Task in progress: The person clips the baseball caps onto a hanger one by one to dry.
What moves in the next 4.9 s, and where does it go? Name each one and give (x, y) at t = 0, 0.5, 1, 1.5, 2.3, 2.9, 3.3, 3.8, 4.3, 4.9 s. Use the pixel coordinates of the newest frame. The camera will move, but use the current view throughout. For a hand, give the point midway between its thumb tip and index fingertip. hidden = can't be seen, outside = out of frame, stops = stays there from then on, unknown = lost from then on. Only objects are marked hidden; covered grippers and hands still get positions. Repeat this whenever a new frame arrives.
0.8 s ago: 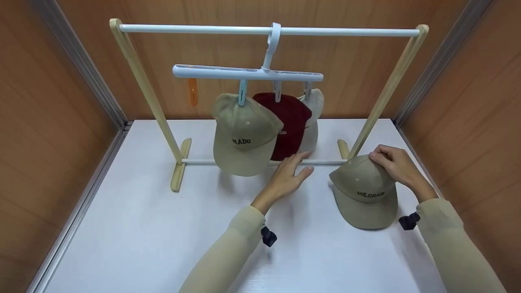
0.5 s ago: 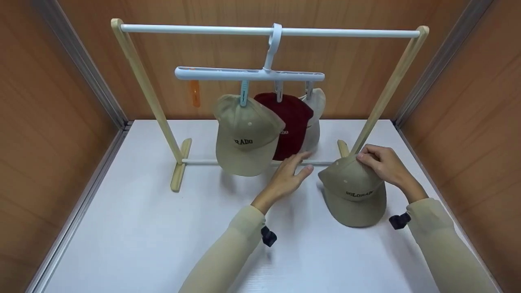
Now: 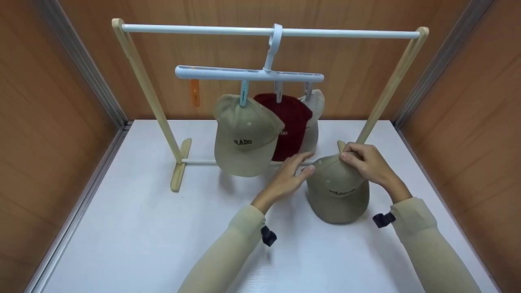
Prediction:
khaki baseball cap with Colorado lettering: (338, 188) (325, 188) (318, 192) (310, 193) (294, 199) (279, 203) (268, 201) (254, 196) (243, 191) (232, 183)
left hand: (310, 160) (310, 159) (305, 166) (299, 169) (284, 174) (270, 177) (259, 173) (244, 170) (231, 164) (218, 153)
right hand: (339, 157) (324, 159) (315, 162) (309, 164) (298, 170) (285, 174) (275, 171) (263, 169) (253, 166) (238, 158)

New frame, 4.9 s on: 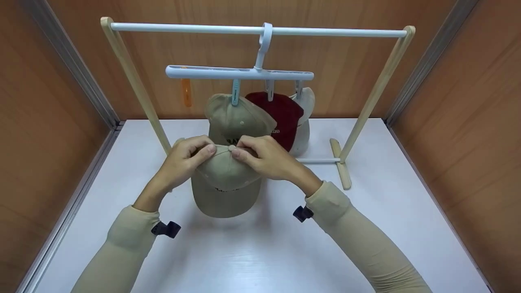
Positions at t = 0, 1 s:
khaki baseball cap with Colorado lettering: (226, 181) (211, 168)
left hand: (212, 152) (197, 132)
right hand: (232, 156) (217, 139)

